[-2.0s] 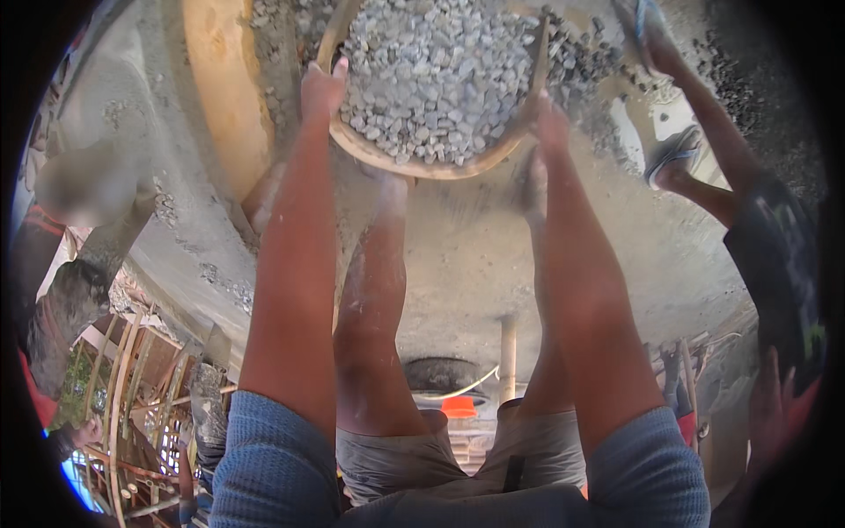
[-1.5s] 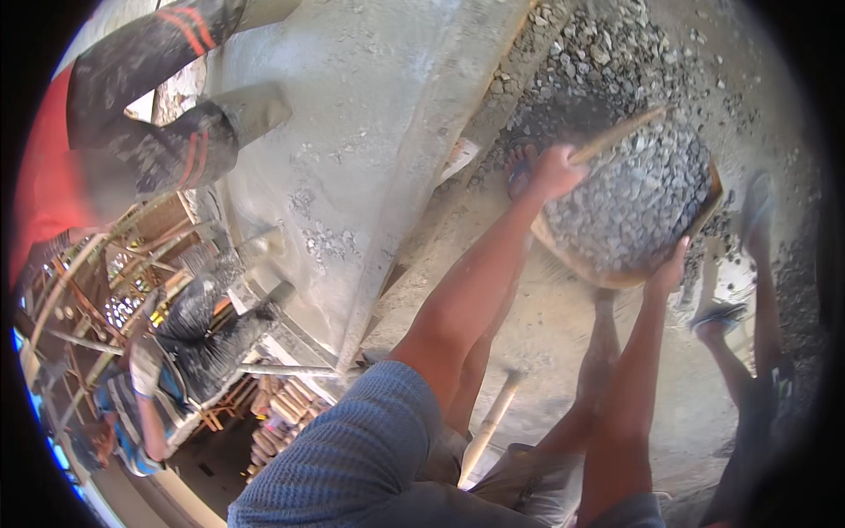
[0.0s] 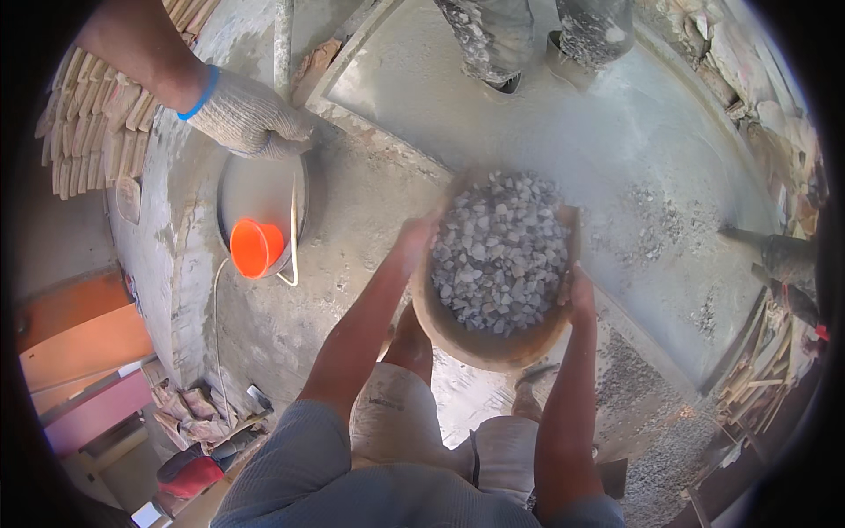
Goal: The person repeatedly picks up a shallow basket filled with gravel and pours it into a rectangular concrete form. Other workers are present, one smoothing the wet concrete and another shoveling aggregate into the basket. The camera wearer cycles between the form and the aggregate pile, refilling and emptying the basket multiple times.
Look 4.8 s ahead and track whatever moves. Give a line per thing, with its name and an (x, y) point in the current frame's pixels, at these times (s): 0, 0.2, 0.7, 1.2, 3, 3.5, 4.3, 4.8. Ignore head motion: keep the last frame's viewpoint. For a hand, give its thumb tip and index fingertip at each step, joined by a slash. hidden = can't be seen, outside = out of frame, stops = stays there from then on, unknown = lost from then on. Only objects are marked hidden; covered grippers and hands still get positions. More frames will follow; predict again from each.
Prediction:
shallow tan scoop basket: (496, 268) (426, 213) (574, 247) (527, 207) (585, 378) stops
left hand: (439, 209)/(441, 224) (376, 156)/(376, 174) (541, 171)/(539, 185) (471, 149)/(470, 166) (526, 380)/(526, 369) (565, 372)/(563, 360) (491, 370)/(490, 362) (478, 371)/(470, 358)
right hand: (578, 261)/(566, 277) (514, 206)/(504, 222) (647, 236)/(635, 248) (606, 211)/(593, 223) (491, 477)/(487, 472) (494, 516)/(493, 507) (522, 505)/(521, 497) (491, 506)/(491, 497)

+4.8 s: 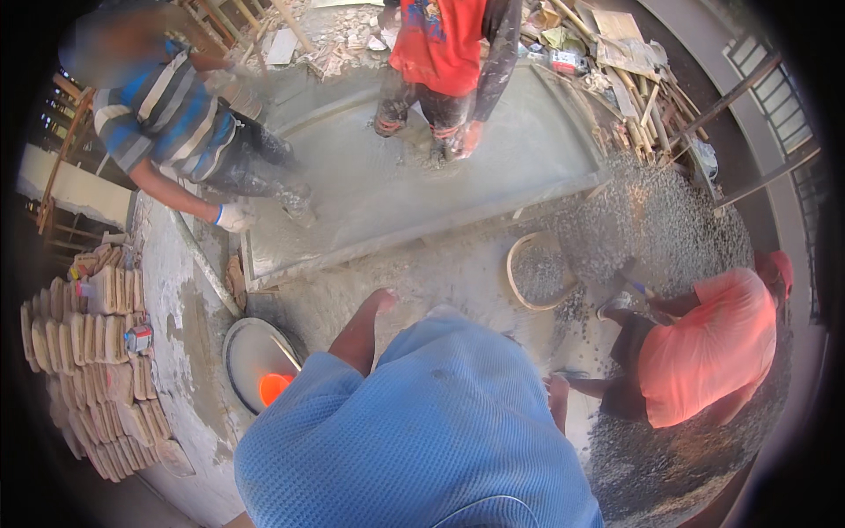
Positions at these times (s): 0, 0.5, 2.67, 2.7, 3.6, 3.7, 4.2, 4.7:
shallow tan scoop basket: (543, 271) (543, 271) (549, 254) (551, 252) (538, 148) (546, 163) (522, 144) (502, 176)
left hand: (402, 297)/(399, 300) (435, 264)/(435, 265) (538, 230)/(530, 239) (539, 226)/(533, 235) (505, 127)/(509, 136) (511, 142)/(515, 151) (479, 134)/(485, 140) (462, 160)/(466, 166)
right hand: (554, 373)/(550, 371) (561, 384)/(556, 383) (577, 274)/(570, 279) (581, 272)/(575, 277) (571, 138)/(568, 144) (580, 151)/(577, 157) (549, 118)/(549, 126) (537, 146)/(532, 153)

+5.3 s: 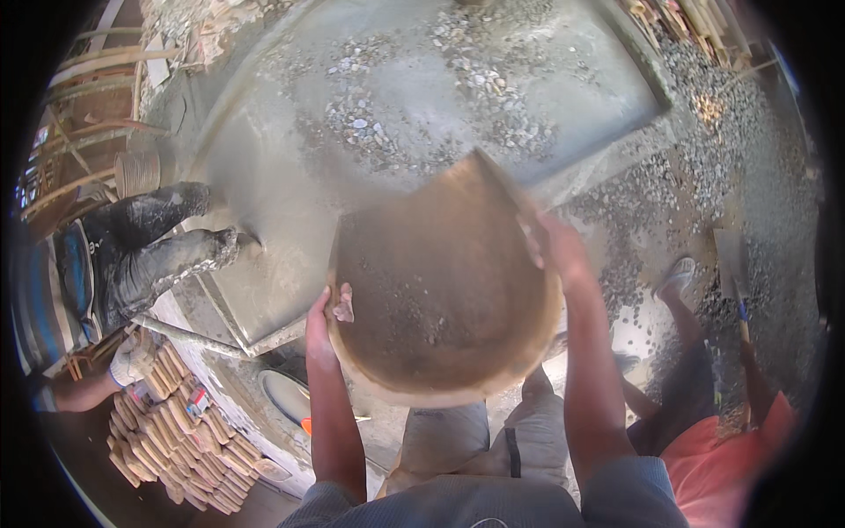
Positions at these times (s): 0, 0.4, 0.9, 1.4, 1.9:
shallow tan scoop basket: (442, 284) (572, 293) (572, 272) stops
left hand: (335, 292)/(347, 285) (524, 285)/(520, 273) (413, 377)/(416, 368) (443, 446)/(444, 433) (362, 419)/(363, 408)
right hand: (543, 214)/(524, 224) (613, 316)/(608, 317) (579, 425)/(577, 414) outside/(560, 522) (537, 490)/(537, 484)

